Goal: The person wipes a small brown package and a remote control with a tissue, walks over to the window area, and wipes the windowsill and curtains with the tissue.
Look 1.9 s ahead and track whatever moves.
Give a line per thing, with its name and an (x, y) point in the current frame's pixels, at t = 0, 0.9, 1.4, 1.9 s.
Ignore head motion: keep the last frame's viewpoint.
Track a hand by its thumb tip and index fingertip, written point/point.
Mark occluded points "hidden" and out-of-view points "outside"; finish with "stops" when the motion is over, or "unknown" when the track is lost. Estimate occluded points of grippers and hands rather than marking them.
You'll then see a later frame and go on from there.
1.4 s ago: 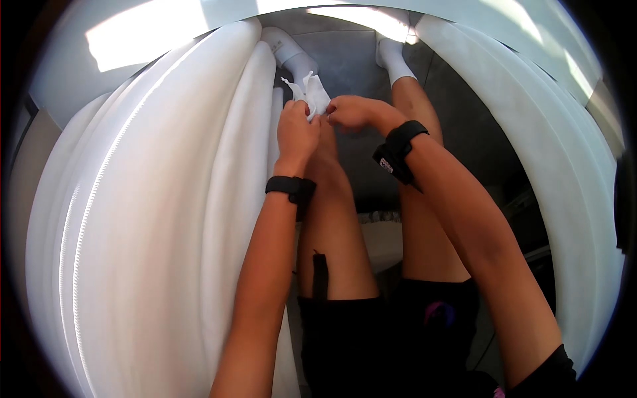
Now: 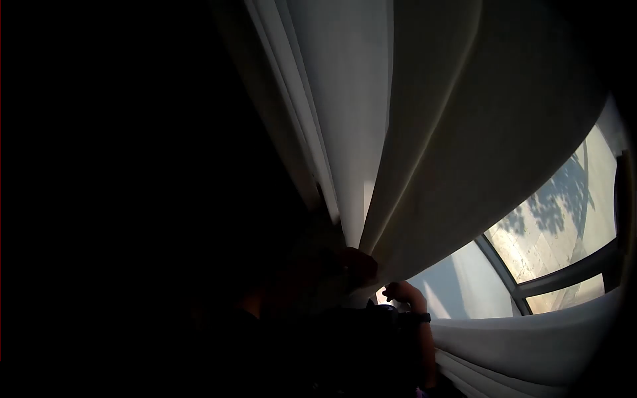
white tissue: hidden (285, 353) (253, 341) (204, 335)
left hand: (361, 294)/(362, 290) (284, 358)/(281, 352) (247, 348)/(247, 345) (184, 336)/(184, 332)
right hand: (384, 291)/(384, 293) (287, 359)/(290, 346) (262, 342)/(260, 336) (225, 335)/(221, 327)

